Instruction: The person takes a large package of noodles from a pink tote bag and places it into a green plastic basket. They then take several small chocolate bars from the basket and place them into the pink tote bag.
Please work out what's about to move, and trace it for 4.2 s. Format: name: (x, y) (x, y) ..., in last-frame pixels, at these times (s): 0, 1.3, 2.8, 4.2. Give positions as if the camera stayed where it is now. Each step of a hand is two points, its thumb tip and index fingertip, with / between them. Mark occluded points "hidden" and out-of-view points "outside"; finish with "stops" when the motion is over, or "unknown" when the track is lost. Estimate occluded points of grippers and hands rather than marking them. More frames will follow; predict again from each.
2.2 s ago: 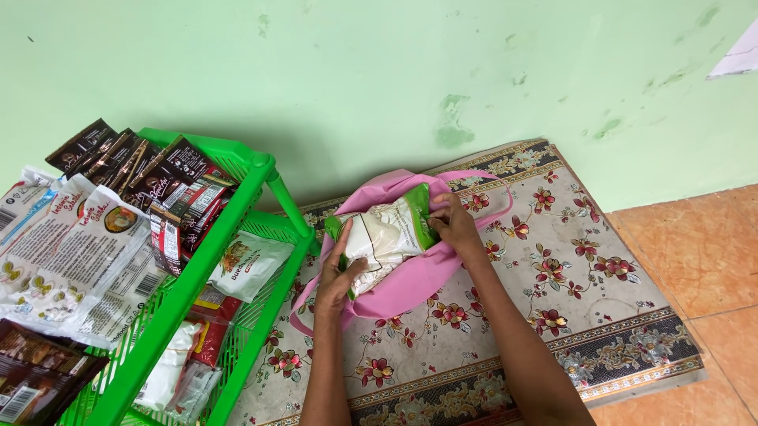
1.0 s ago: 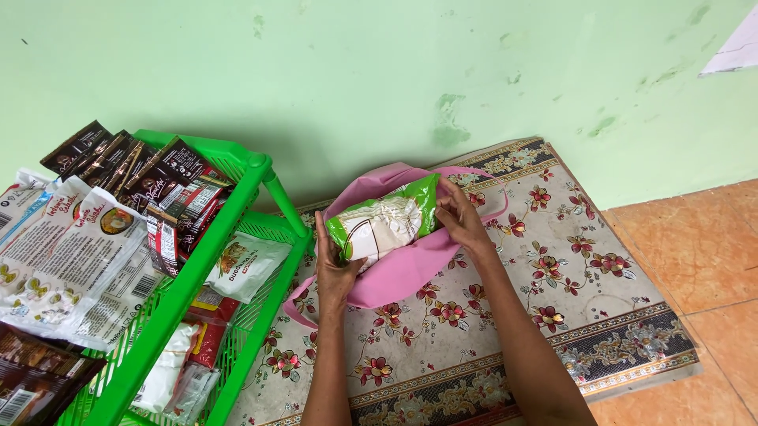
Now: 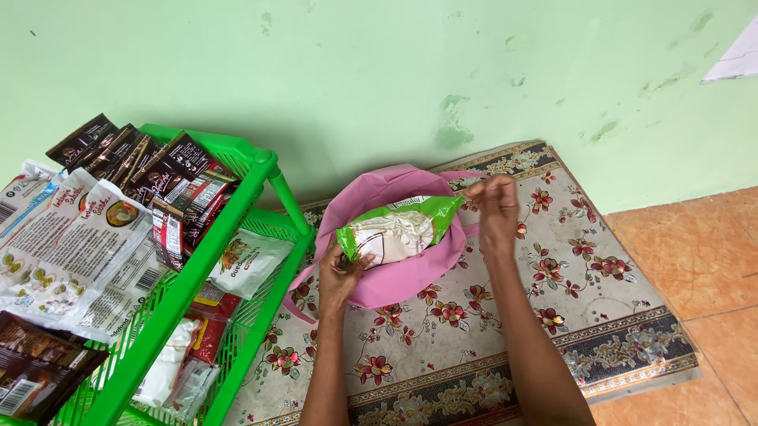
green and clear noodle package: (396, 233) (417, 221) (424, 229) (400, 227)
left hand: (374, 258)/(360, 236) (378, 253)/(391, 248) (350, 253)/(349, 242) (364, 248)/(350, 234)
right hand: (492, 182)/(488, 182) (441, 216)/(437, 206) (527, 260)/(511, 259) (489, 193)/(441, 203)

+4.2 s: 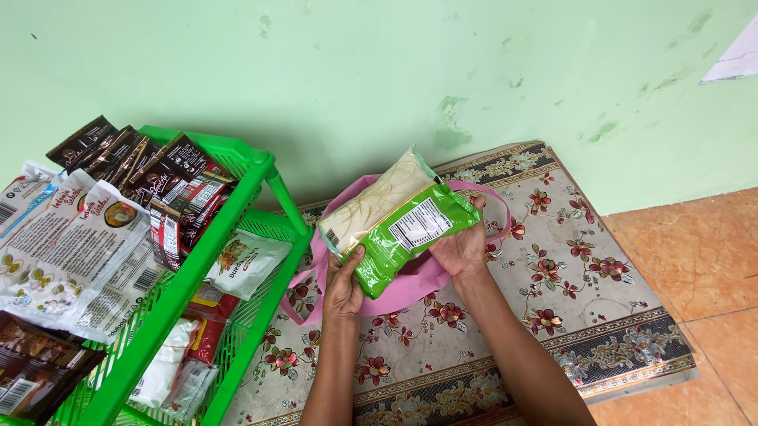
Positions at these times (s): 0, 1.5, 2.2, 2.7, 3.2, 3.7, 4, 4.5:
green and clear noodle package: (399, 224) (395, 223) (391, 226) (388, 223) (382, 225) (377, 226) stops
left hand: (363, 245)/(348, 231) (373, 249)/(356, 231) (359, 241)/(351, 231) (355, 244)/(348, 235) (347, 243)/(343, 234) (340, 245)/(335, 235) (343, 244)/(336, 234) (334, 243)/(328, 234)
right hand: (488, 191)/(440, 200) (471, 198)/(440, 198) (450, 197)/(425, 200) (434, 213)/(430, 202) (429, 210)/(423, 200) (420, 219)/(416, 205) (419, 221)/(420, 203) (463, 197)/(424, 183)

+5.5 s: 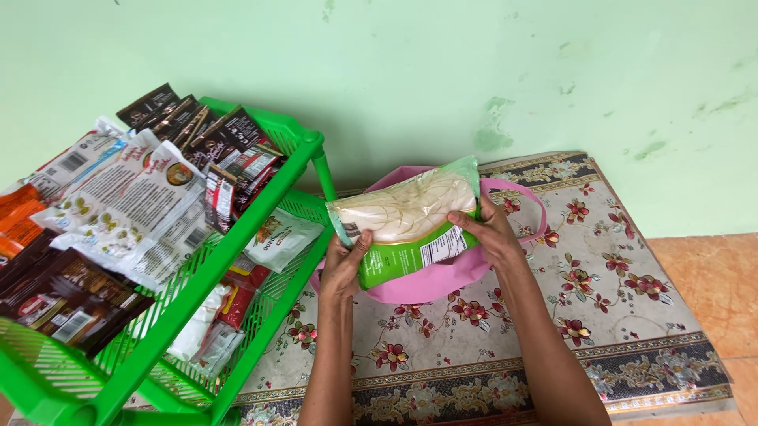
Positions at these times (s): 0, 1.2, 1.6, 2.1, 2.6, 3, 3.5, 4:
green and clear noodle package: (406, 222) (270, 287) (149, 323) outside outside outside outside (6, 354)
left hand: (370, 228)/(366, 216) (236, 273)/(220, 256) (122, 296)/(105, 284) outside outside outside outside outside
right hand: (446, 216)/(446, 199) (347, 222)/(351, 191) (258, 227)/(262, 193) (109, 233)/(111, 186) (75, 228)/(75, 186) (87, 243)/(84, 196) (108, 261)/(114, 223) (135, 244)/(140, 162)

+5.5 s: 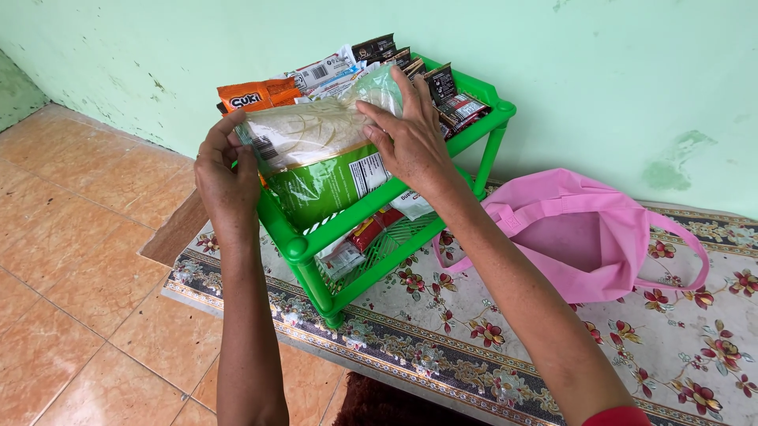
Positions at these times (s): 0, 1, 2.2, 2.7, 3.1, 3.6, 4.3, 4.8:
green and clear noodle package: (322, 150) (307, 153) stops
strip of red and brown chocolate packets: (459, 114) (459, 114) (459, 114) (440, 121) (442, 116) (485, 93) (556, 115) (571, 150)
left hand: (239, 154)/(243, 115) (275, 144)/(260, 109) (397, 148)/(381, 100) (408, 147)/(391, 100) (411, 148)/(395, 104) (436, 148)/(430, 106) (515, 184)/(505, 164) (531, 160)/(519, 153)
right hand: (368, 129)/(359, 104) (423, 116)/(421, 82) (449, 111)/(449, 90) (440, 122)/(445, 90) (447, 111)/(456, 66) (515, 62)/(552, 15) (662, 118)/(717, 87) (686, 180)/(729, 159)

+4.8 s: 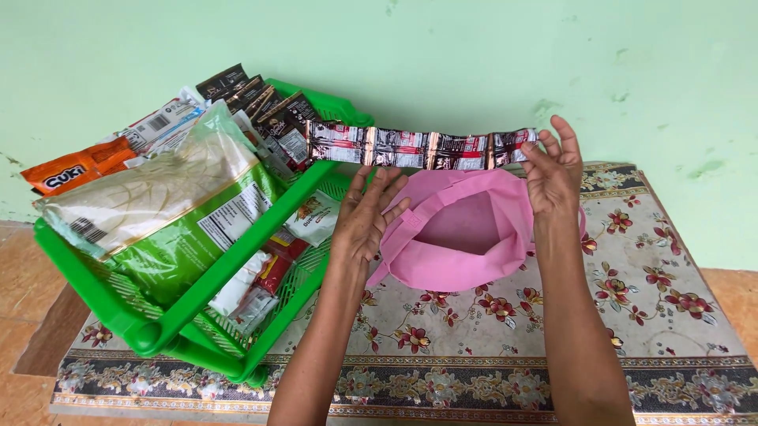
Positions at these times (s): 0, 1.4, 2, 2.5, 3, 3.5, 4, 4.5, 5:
strip of red and brown chocolate packets: (423, 148) (461, 200) (498, 220) (486, 226) (473, 212) (472, 208) (475, 212) (456, 208) (470, 188)
left hand: (383, 171)/(378, 162) (429, 175)/(429, 156) (440, 210)/(460, 175) (462, 237)/(468, 186) (520, 252)/(521, 218) (514, 244)/(505, 223) (461, 204)/(467, 208) (434, 187)/(442, 186) (450, 197)/(432, 170)
right hand: (529, 149)/(555, 121) (496, 207)/(486, 200) (518, 185)/(509, 184) (520, 178)/(516, 167) (528, 183)/(530, 172) (523, 182)/(523, 170) (512, 182)/(510, 168) (466, 216)/(463, 189) (469, 191)/(473, 190)

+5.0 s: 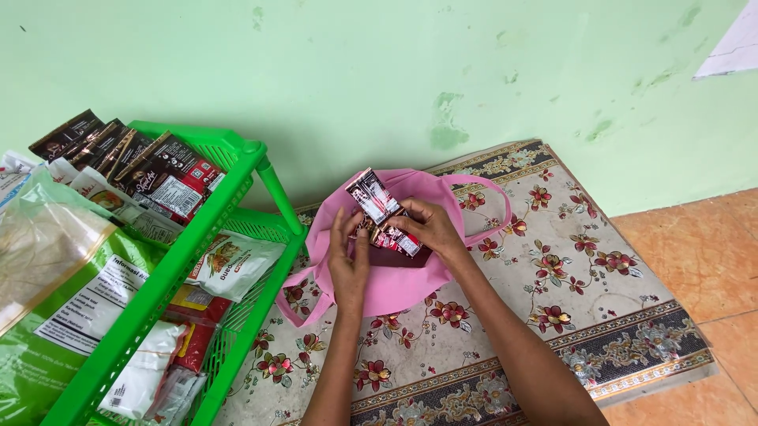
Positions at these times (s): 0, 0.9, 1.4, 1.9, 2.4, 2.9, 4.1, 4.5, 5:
strip of red and brown chocolate packets: (384, 217) (387, 226) (369, 228) (366, 226) (404, 225) (400, 211) (372, 245) stops
left hand: (364, 232)/(338, 206) (380, 252)/(363, 210) (367, 239)/(366, 233) (362, 241)/(355, 222) (376, 240)/(346, 204) (379, 240)/(372, 217) (356, 237)/(325, 214) (350, 240)/(320, 220) (354, 230)/(320, 202)
right hand: (382, 221)/(387, 218) (391, 216)/(388, 190) (398, 210)/(386, 196) (372, 239)/(368, 216) (417, 203)/(413, 187) (419, 200)/(416, 184) (385, 235)/(364, 237) (387, 223)/(371, 204) (373, 234)/(367, 197)

